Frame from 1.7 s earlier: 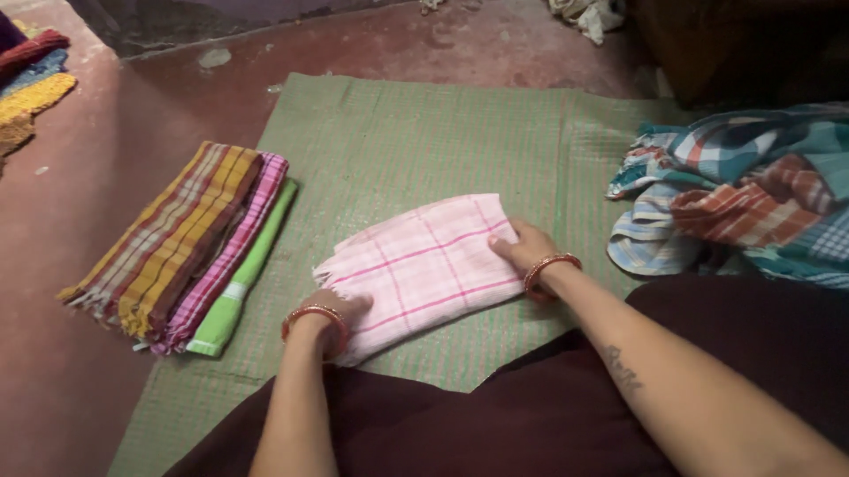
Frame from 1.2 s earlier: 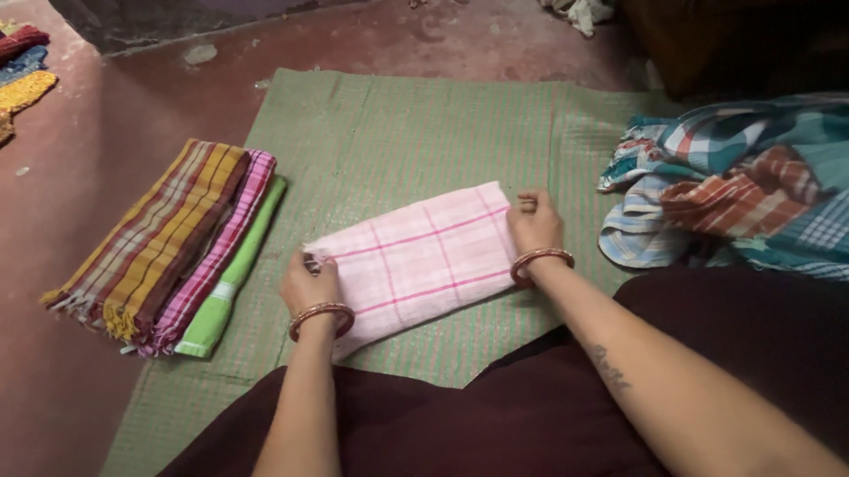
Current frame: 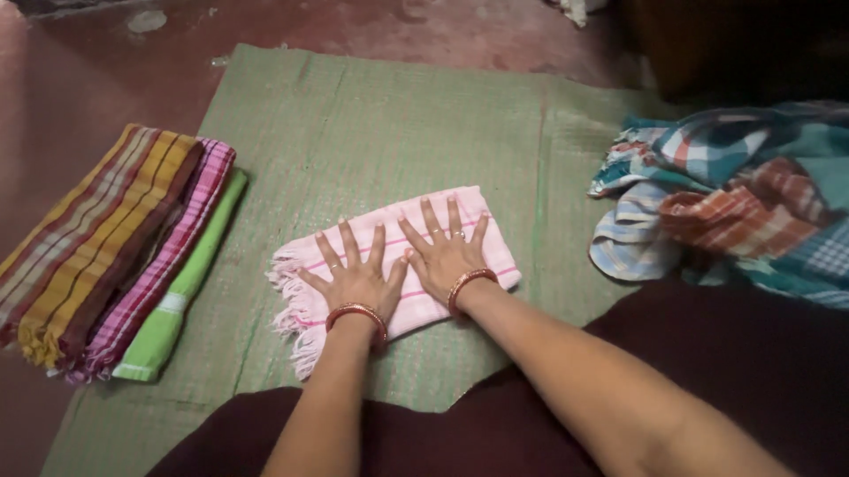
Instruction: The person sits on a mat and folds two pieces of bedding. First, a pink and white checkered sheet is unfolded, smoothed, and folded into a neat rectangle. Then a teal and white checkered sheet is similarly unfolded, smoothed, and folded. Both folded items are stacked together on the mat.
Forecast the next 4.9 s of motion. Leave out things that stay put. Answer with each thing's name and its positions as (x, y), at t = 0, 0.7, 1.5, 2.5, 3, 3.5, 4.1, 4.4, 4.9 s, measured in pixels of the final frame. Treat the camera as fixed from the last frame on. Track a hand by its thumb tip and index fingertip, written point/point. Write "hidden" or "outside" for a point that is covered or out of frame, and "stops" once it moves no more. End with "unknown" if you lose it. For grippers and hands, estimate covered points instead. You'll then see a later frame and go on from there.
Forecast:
pink and white checkered cloth: (395, 272) (395, 272) (395, 272) (395, 272) (395, 272) (398, 268) (365, 266) (272, 244) (49, 184)
left hand: (406, 260)/(378, 224) (382, 222)/(343, 196) (408, 275)/(397, 241) (373, 251)/(342, 224) (348, 304)/(301, 288) (363, 298)/(357, 254) (310, 321)/(318, 254) (146, 278)/(107, 224) outside
right hand: (409, 253)/(402, 218) (400, 225)/(403, 189) (425, 263)/(426, 223) (424, 253)/(428, 213) (433, 295)/(435, 252) (457, 294)/(522, 291) (484, 237)/(458, 226) (426, 172)/(383, 171) (161, 86)/(155, 94)

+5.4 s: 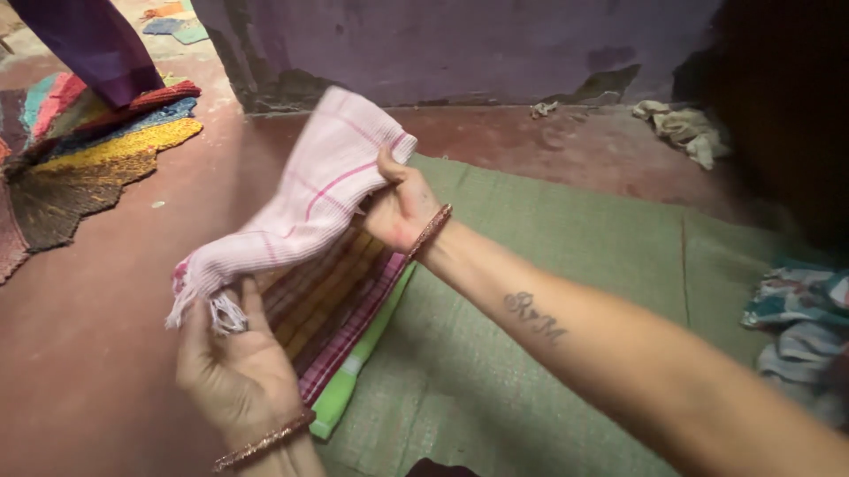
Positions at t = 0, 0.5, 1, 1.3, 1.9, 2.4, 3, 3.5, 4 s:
pink and white checkered cloth: (302, 209) (291, 281) (293, 287) (288, 288) (301, 298) stops
pale blue and white checked cloth: (807, 364) (807, 364) (807, 364) (807, 364) (807, 364) (807, 364) (807, 364) (807, 364) (780, 431)
left hand: (191, 305)/(192, 285) (220, 349)/(226, 349) (333, 350)/(326, 329) (343, 357)/(318, 351) (354, 334)/(319, 330) (343, 322)/(319, 318) (628, 358)/(620, 320) outside outside
right hand: (385, 143)/(344, 148) (367, 233)/(367, 233) (333, 255)/(317, 218) (314, 282)/(298, 255) (305, 326)/(291, 291) (392, 364)/(374, 316) (621, 425)/(592, 356) (764, 370)/(753, 332) (800, 409)/(787, 379)

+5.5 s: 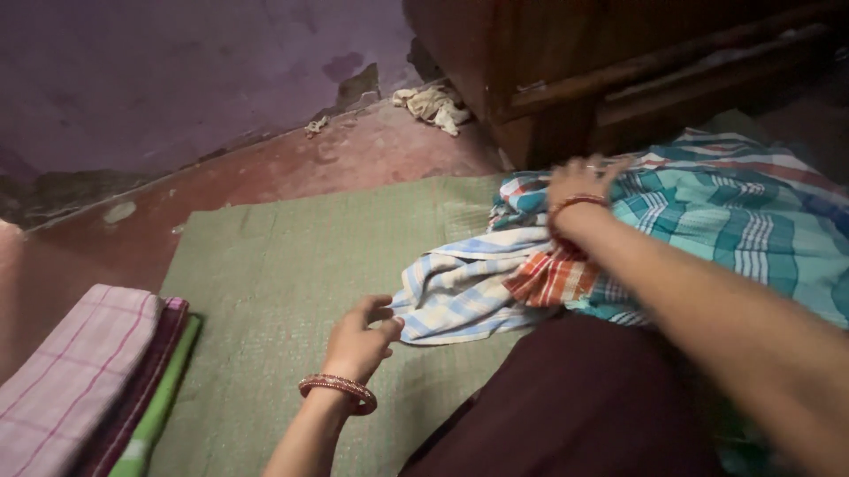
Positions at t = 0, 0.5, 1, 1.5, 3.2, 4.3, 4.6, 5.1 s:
teal and white checkered cloth: (730, 238) (680, 247) (605, 271) (499, 282) (313, 367) (143, 466) (111, 449) (98, 402)
orange and white plaid cloth: (553, 278) (553, 278) hidden hidden hidden (445, 301) stops
left hand: (396, 321)/(388, 300) (375, 284)/(385, 285) (350, 275)/(349, 263) (104, 355)/(84, 331) (230, 394)/(233, 383) (198, 376)/(184, 341) (56, 391)/(38, 380) (8, 430)/outside
right hand: (556, 196)/(559, 172) (455, 188)/(460, 180) (358, 315)/(336, 301) (362, 301)/(309, 268) unknown

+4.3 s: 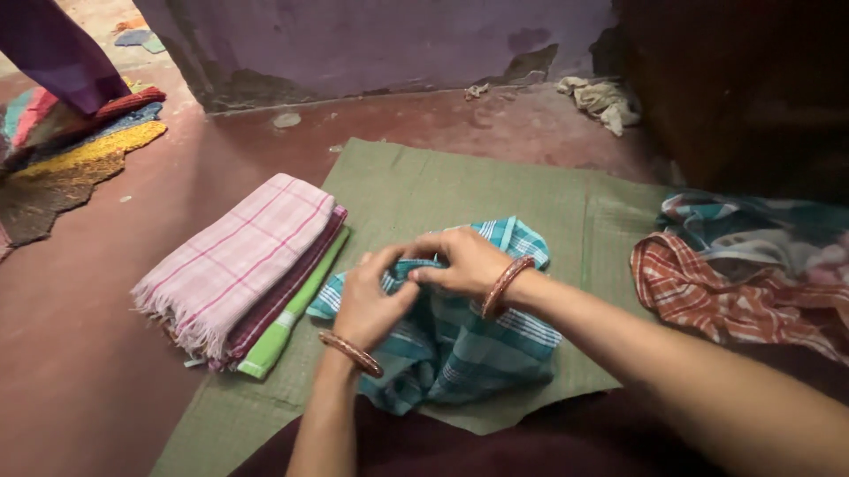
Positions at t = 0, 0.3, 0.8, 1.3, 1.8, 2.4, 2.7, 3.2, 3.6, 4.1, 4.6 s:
teal and white checkered cloth: (451, 331) (417, 308) (422, 270) (428, 292) (427, 295) (443, 294) (440, 288) (438, 290) (418, 283) (446, 300) (474, 275)
left hand: (410, 280)/(407, 246) (309, 249)/(303, 235) (262, 267)/(245, 241) (266, 270)/(256, 259) (490, 319)/(483, 306) (439, 346)/(440, 330) (445, 326)/(438, 328) (436, 291)/(424, 272) (467, 309)/(463, 288) (404, 285)/(400, 268) (374, 285)/(367, 277)
right hand: (419, 282)/(411, 261) (487, 290)/(480, 273) (606, 186)/(591, 168) (635, 204)/(624, 209) (510, 322)/(497, 285) (529, 294)/(518, 288) (550, 261)/(534, 257) (509, 264)/(502, 256) (483, 315)/(452, 270) (536, 202)/(528, 182) (583, 162)/(593, 156)

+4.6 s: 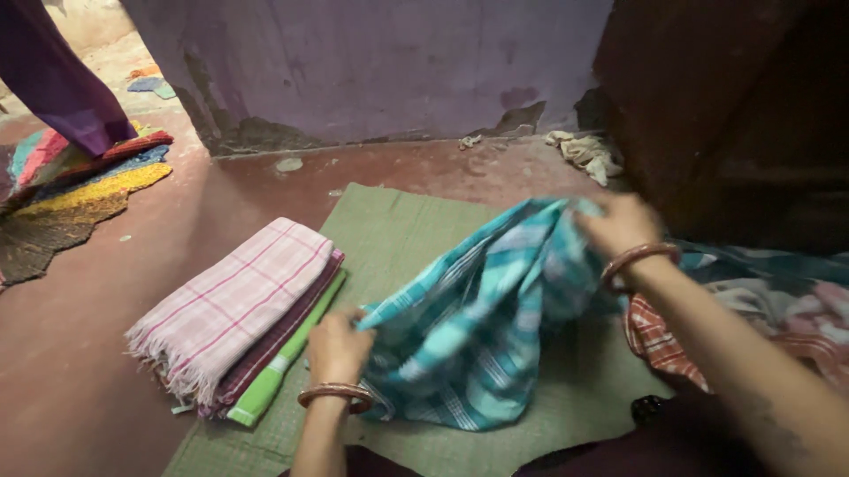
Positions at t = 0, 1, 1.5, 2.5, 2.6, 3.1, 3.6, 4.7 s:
teal and white checkered cloth: (471, 318) (471, 333) (469, 336) (460, 337) (459, 332) (417, 279) (410, 295) (420, 273)
left hand: (373, 328)/(365, 320) (484, 350)/(464, 321) (413, 323)/(417, 316) (419, 324)/(415, 322) (385, 306)/(380, 305) (166, 240)/(194, 251) (111, 218)/(115, 212) (188, 201)/(192, 185)
right hand: (572, 211)/(581, 206) (491, 296)/(486, 305) (492, 301)/(492, 320) (499, 264)/(490, 269) (506, 255)/(501, 252) (579, 197)/(581, 184) (670, 210)/(662, 200) (614, 111)/(604, 107)

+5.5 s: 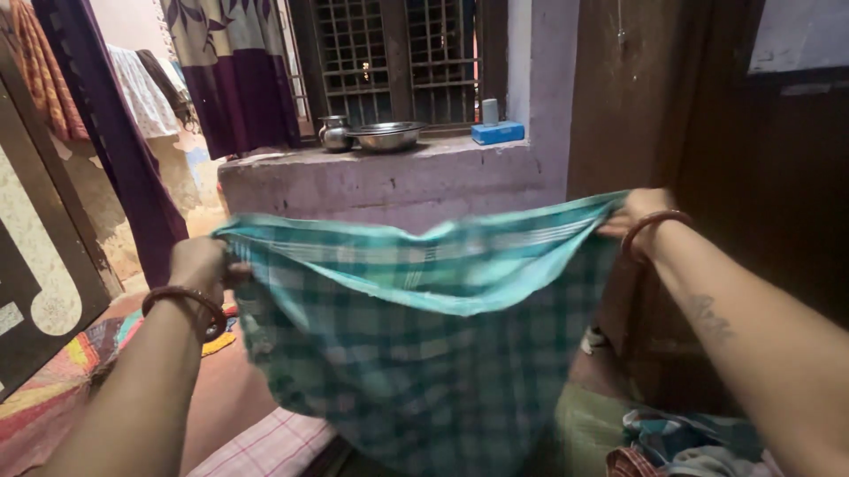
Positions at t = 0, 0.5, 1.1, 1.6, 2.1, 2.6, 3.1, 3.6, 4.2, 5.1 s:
teal and white checkered cloth: (424, 338) (419, 368) (446, 376) (449, 383) (414, 393) (377, 399) (384, 385) (389, 400) (385, 398) (379, 417)
left hand: (224, 236)/(236, 231) (251, 239)/(257, 230) (385, 274)/(395, 269) (419, 274)/(427, 269) (366, 268)/(373, 259) (290, 280)/(292, 267) (316, 270)/(323, 259) (327, 290)/(333, 280) (300, 308)/(305, 297) (312, 309)/(318, 299)
right hand: (634, 196)/(614, 199) (574, 200)/(568, 200) (501, 206)/(490, 214) (429, 248)/(422, 258) (398, 359)/(412, 337) (435, 425)/(446, 407) (441, 347)/(441, 335) (464, 433)/(448, 421) (501, 373)/(505, 364) (422, 439)/(428, 436)

